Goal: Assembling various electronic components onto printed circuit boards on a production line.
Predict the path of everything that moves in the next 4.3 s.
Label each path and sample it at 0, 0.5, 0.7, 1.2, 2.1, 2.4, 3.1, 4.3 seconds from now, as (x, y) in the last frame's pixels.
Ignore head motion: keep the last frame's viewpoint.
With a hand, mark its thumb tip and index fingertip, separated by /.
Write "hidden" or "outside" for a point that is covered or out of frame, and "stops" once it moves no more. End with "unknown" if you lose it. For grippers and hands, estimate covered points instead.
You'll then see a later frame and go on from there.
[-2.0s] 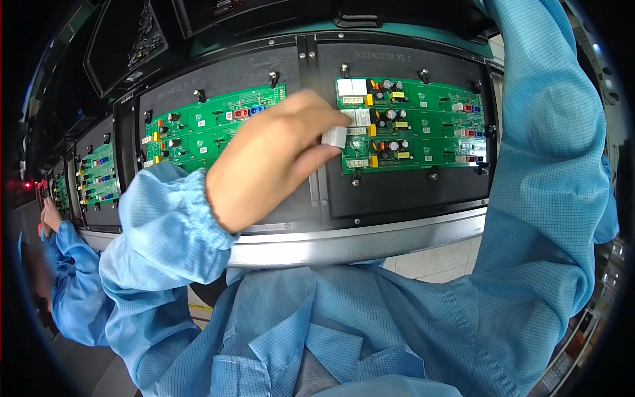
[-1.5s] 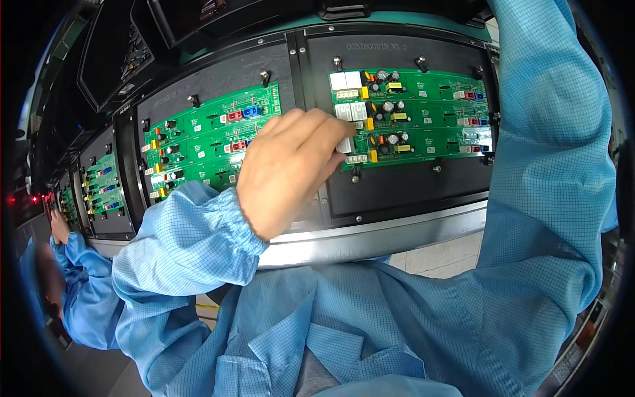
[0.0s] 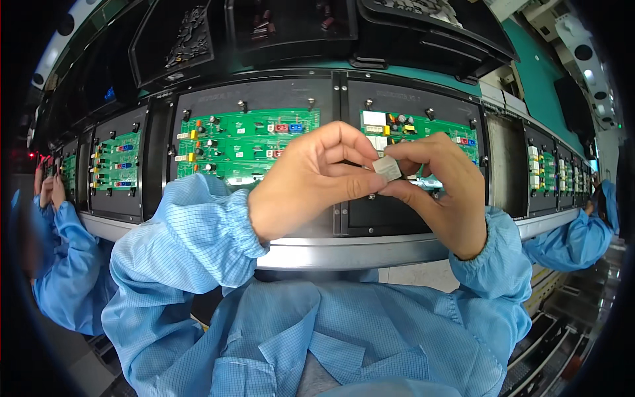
white cube relay: (387, 169) (337, 201) (349, 194) (388, 171) (357, 177) (359, 173) (361, 179) (361, 179)
left hand: (376, 177)/(376, 155) (310, 212)/(325, 206) (231, 148)/(249, 134) (210, 38)/(216, 23) (163, 51)/(169, 32) (160, 41)/(165, 28) (142, 113)/(163, 110) (165, 137)/(168, 129)
right hand: (385, 189)/(390, 157) (339, 220)/(336, 187) (354, 209)/(345, 181) (400, 186)/(394, 158) (370, 191)/(367, 164) (369, 186)/(372, 163) outside (248, 15)/outside

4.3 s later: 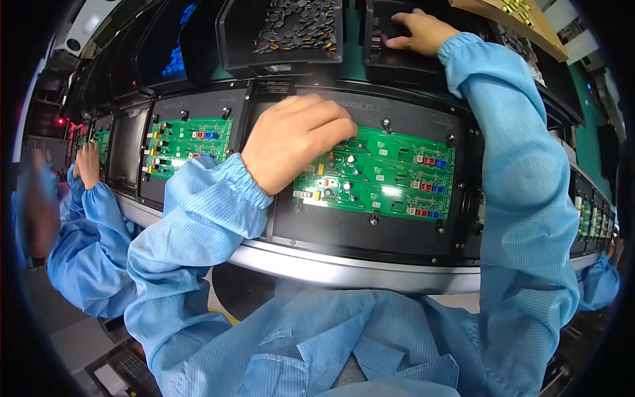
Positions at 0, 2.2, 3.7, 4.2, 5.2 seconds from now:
small yellow transformer: hidden hidden (399, 135) (389, 138) (362, 138)
left hand: (330, 139)/(342, 132) (314, 139)/(327, 131) (324, 112)/(329, 103) (331, 119)/(334, 108) (330, 131)/(335, 120)
right hand: (397, 33)/(405, 19) outside (403, 142)/(392, 126) (389, 145)/(381, 130) (372, 146)/(363, 130)

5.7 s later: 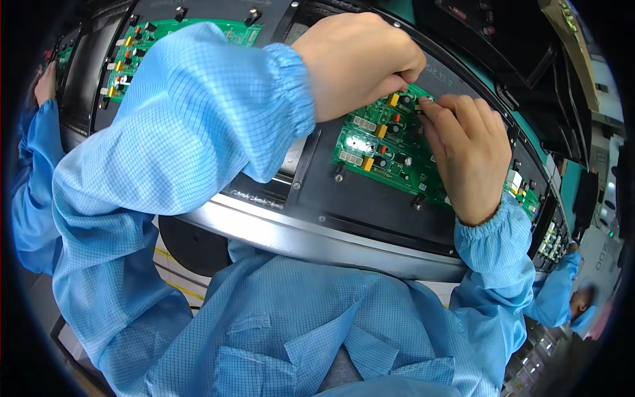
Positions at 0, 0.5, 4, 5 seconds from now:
left hand: (393, 82)/(395, 70) (416, 74)/(416, 71) (402, 77)/(418, 68) outside
right hand: (432, 125)/(427, 106) (444, 122)/(438, 104) (555, 18)/(553, 14) (564, 108)/(554, 72)

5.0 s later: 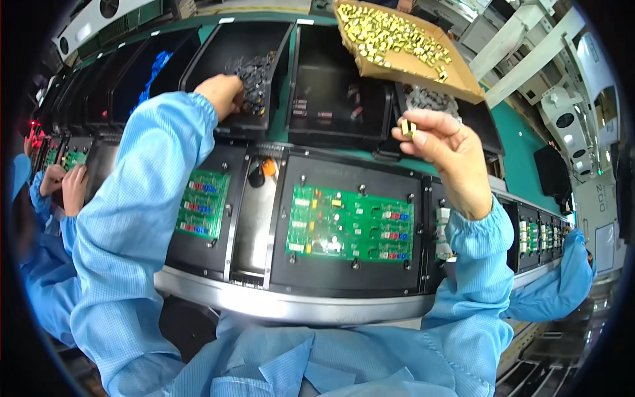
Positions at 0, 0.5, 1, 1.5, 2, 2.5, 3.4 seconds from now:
small yellow transformer: (408, 127) (363, 202) (359, 227) (352, 220) (349, 218) (343, 218) (335, 217)
left hand: (231, 109)/(237, 103) (226, 85)/(228, 78) (306, 204)/(309, 199) (290, 217)/(303, 209) (290, 212)/(304, 205) (301, 212)/(307, 205) (229, 101)/(228, 96)
right hand: (416, 132)/(404, 112) (375, 206)/(360, 186) (354, 234)/(358, 221) (351, 229)/(349, 215) (347, 226)/(342, 211) (347, 229)/(340, 212) (351, 225)/(338, 211)

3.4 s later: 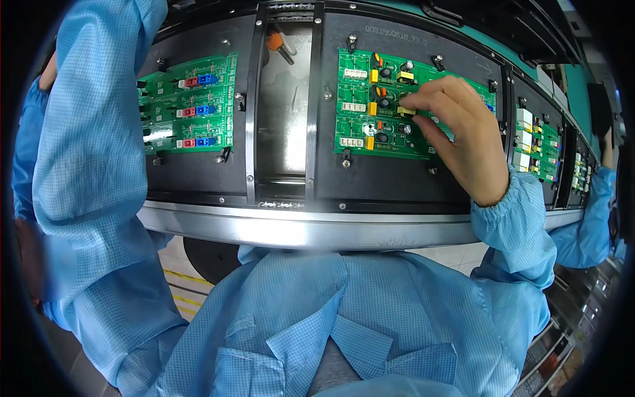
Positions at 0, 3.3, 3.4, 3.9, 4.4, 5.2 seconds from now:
small yellow transformer: hidden hidden hidden (441, 106) (446, 150) (427, 148)
left hand: outside (330, 134)/(344, 123) (329, 132)/(337, 124) (329, 133)/(345, 120) outside outside
right hand: (422, 120)/(407, 100) outside outside (460, 102)/(425, 83) (441, 156)/(423, 125) (422, 158)/(424, 139)

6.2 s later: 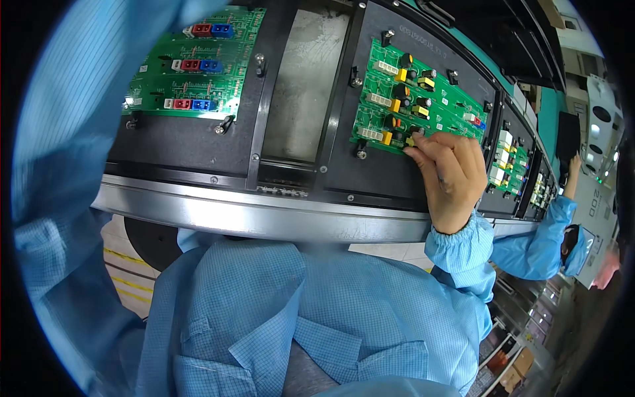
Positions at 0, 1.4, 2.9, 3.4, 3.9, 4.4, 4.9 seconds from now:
small yellow transformer: (412, 141) (439, 150) stops
brown cylindrical capacitor: hidden (375, 60) (428, 68) (426, 68) (436, 73) (436, 73) (430, 71)
brown cylindrical capacitor: hidden hidden (497, 121) (469, 127) (463, 126) (458, 121) (457, 120)
left hand: outside (339, 87)/(365, 26) (423, 65)/(423, 58) (423, 68)/(425, 54) (436, 77)/(433, 68) (435, 75)/(432, 67) (434, 69)/(433, 60)
right hand: (413, 150)/(422, 137) outside (495, 128)/(498, 110) (474, 130)/(468, 114) (471, 125)/(461, 113) stops

